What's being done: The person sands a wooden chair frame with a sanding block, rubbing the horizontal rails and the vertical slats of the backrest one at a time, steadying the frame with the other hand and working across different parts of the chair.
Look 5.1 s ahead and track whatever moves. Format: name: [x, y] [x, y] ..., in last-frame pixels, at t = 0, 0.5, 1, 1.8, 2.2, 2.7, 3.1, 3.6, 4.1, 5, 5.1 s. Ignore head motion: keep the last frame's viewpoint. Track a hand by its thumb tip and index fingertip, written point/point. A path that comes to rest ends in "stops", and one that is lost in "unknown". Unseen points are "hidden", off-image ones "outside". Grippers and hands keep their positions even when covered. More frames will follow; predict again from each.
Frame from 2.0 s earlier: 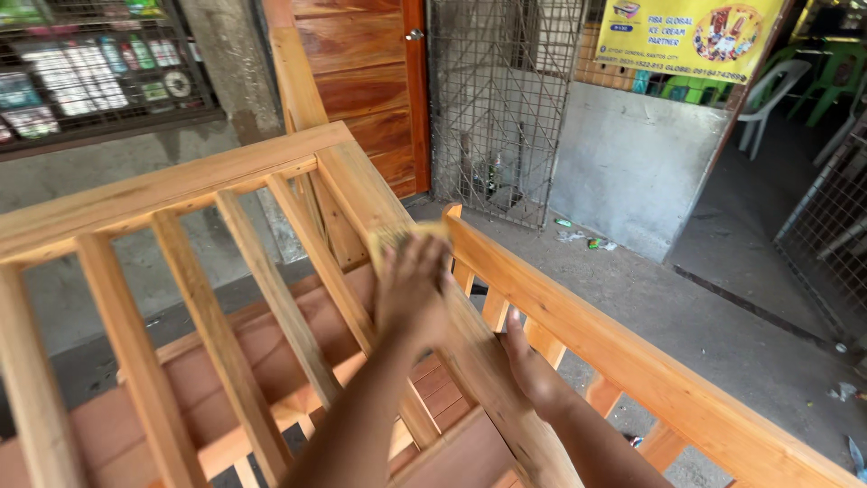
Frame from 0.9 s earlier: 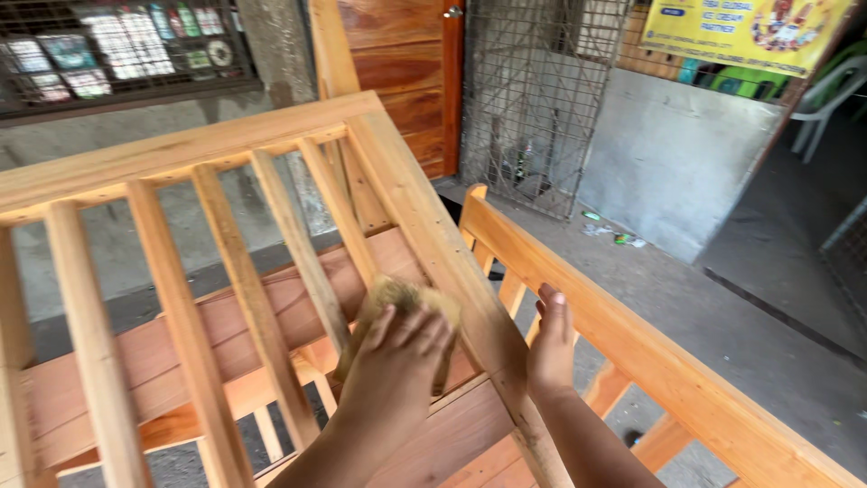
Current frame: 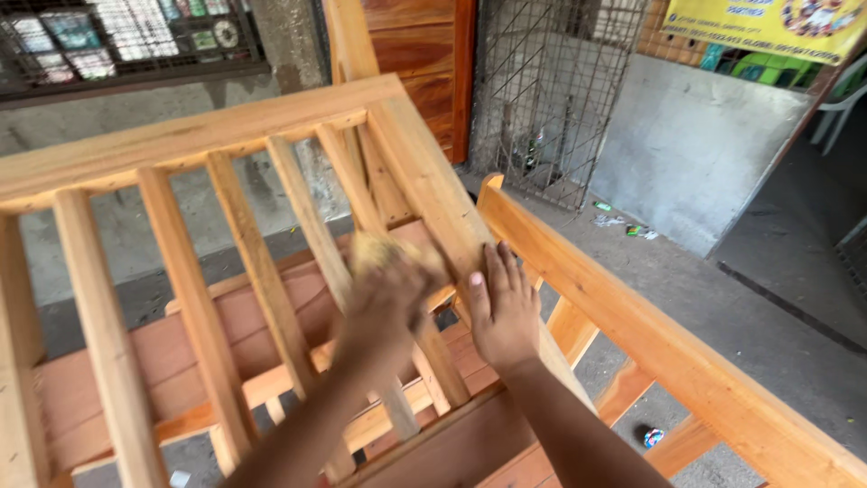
folded sandpaper, dark grey with yellow backing: [393, 259] [326, 196] [383, 332] [219, 184] [306, 371] [231, 229] [261, 263] [312, 431] [291, 452] [325, 326] [312, 323]
left hand: [419, 314]/[414, 273] [330, 236]/[332, 211] [400, 381]/[406, 348] [276, 197]/[266, 173] [370, 405]/[344, 360] [293, 235]/[262, 198] [317, 282]/[293, 251] [302, 411]/[310, 430] [297, 471]/[301, 429] [305, 395]/[305, 386] [303, 386]/[305, 375]
right hand: [477, 279]/[493, 248] [477, 279]/[494, 247] [472, 275]/[491, 243] [379, 337]/[371, 298] [376, 334]/[371, 296] [378, 338]/[372, 297] [383, 331]/[379, 291] [356, 417]/[365, 344] [328, 428]/[325, 361] [348, 342]/[339, 314] [336, 341]/[332, 305]

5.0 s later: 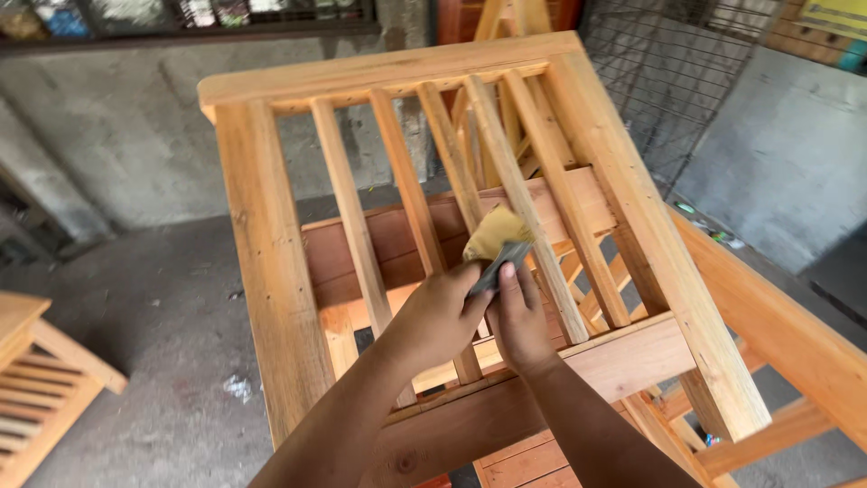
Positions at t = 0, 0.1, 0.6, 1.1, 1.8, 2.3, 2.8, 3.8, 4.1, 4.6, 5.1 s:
folded sandpaper, dark grey with yellow backing: [499, 247] [492, 241] [489, 236] [473, 254] [485, 284] [440, 153] [473, 258] [445, 189] [423, 117] [423, 121] [426, 131]
left hand: [489, 296]/[483, 291] [495, 287]/[489, 281] [503, 265]/[495, 274] [447, 243]/[447, 241] [368, 201]/[343, 165] [365, 221]/[351, 182] [357, 216]/[343, 172] stops
right hand: [515, 264]/[495, 244] [509, 260]/[495, 233] [505, 242]/[486, 224] [497, 261]/[473, 237] [486, 328]/[474, 271] [430, 185]/[426, 147] [471, 297]/[459, 246] [460, 236]/[439, 182] [421, 153]/[413, 104] [424, 165]/[415, 119] [418, 162]/[414, 127]

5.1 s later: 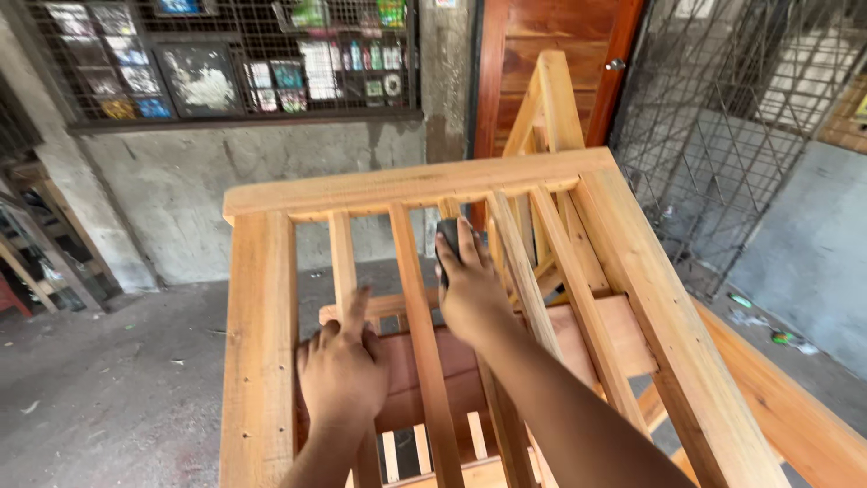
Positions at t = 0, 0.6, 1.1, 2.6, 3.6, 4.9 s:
folded sandpaper, dark grey with yellow backing: [450, 240] [446, 220] [451, 238] [451, 225] [473, 324] [489, 388]
right hand: [439, 271]/[437, 235] [443, 251]/[436, 218] [449, 275]/[442, 240] [449, 258]/[439, 222] [490, 379]/[464, 323] [506, 448]/[481, 388]

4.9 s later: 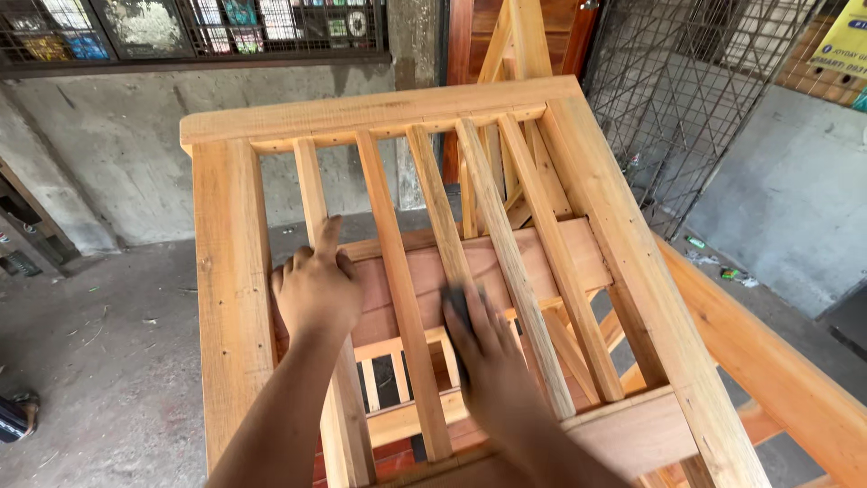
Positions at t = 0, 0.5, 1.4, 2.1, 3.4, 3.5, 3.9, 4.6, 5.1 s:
folded sandpaper, dark grey with yellow backing: [458, 309] [419, 174] [381, 229] [383, 224] [409, 299] [411, 301] [381, 190] [387, 244] [386, 252]
right hand: [474, 361]/[450, 308] [405, 204]/[408, 175] [370, 269]/[371, 224] [383, 265]/[376, 219] [413, 345]/[396, 293] [411, 356]/[395, 302] [374, 235]/[368, 189] [371, 283]/[371, 237] [376, 305]/[371, 250]

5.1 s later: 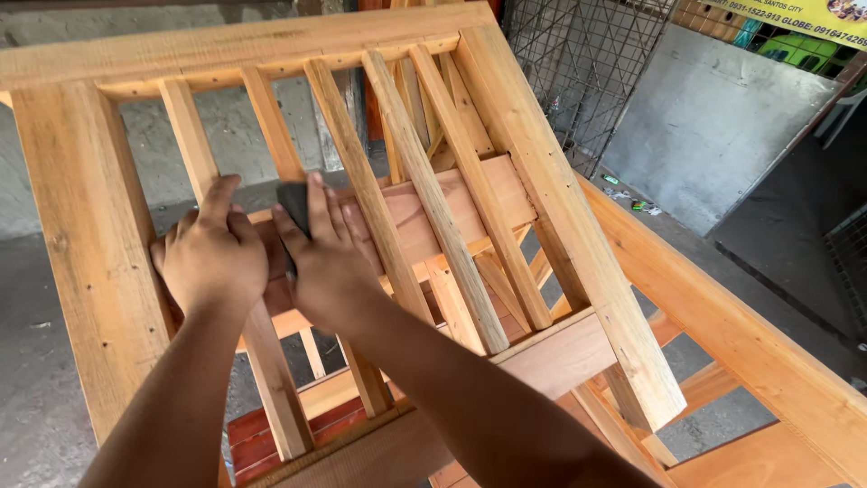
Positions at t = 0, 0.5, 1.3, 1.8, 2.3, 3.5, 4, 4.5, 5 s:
folded sandpaper, dark grey with yellow backing: [297, 207] [298, 218] [311, 263] [331, 284] [279, 125] [350, 312] [353, 336] [379, 371] [368, 370]
left hand: [235, 215]/[232, 182] [232, 215]/[231, 185] [233, 220]/[232, 186] [244, 221]/[236, 186] [244, 219]/[244, 187] [247, 213]/[239, 178] [343, 352]/[340, 337] [403, 416]/[389, 363] [397, 383]/[389, 343]
right hand: [293, 267]/[278, 207] [292, 271]/[279, 209] [301, 324]/[291, 259] [334, 335]/[311, 279] [254, 170]/[253, 125] [338, 377]/[314, 333] [368, 326]/[363, 313] [403, 301]/[410, 254] [399, 302]/[407, 254]

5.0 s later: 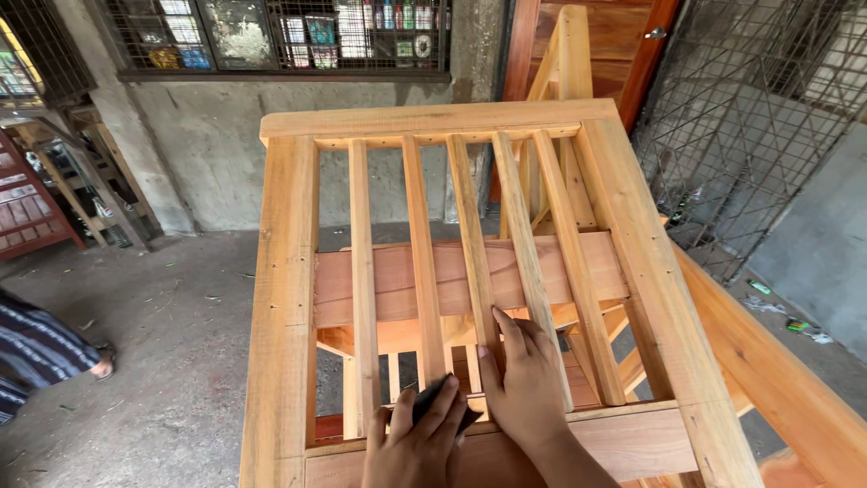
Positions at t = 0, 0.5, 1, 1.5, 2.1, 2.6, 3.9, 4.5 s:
folded sandpaper, dark grey with yellow backing: [440, 404] [382, 360] [365, 236] [415, 290] [489, 370] [491, 328] [332, 219] [335, 221]
left hand: [463, 426]/[465, 386] [401, 385]/[390, 333] [386, 258]/[383, 225] [428, 429]/[427, 377] [497, 396]/[479, 359] [476, 348]/[470, 364] [309, 240]/[307, 209] [307, 193]/[302, 201]
right hand: [482, 350]/[498, 308] [470, 333]/[491, 284] [485, 393]/[503, 329] [491, 346]/[496, 320] [521, 365]/[515, 333] [523, 360]/[528, 326] [369, 202]/[364, 218] [375, 218]/[364, 211]

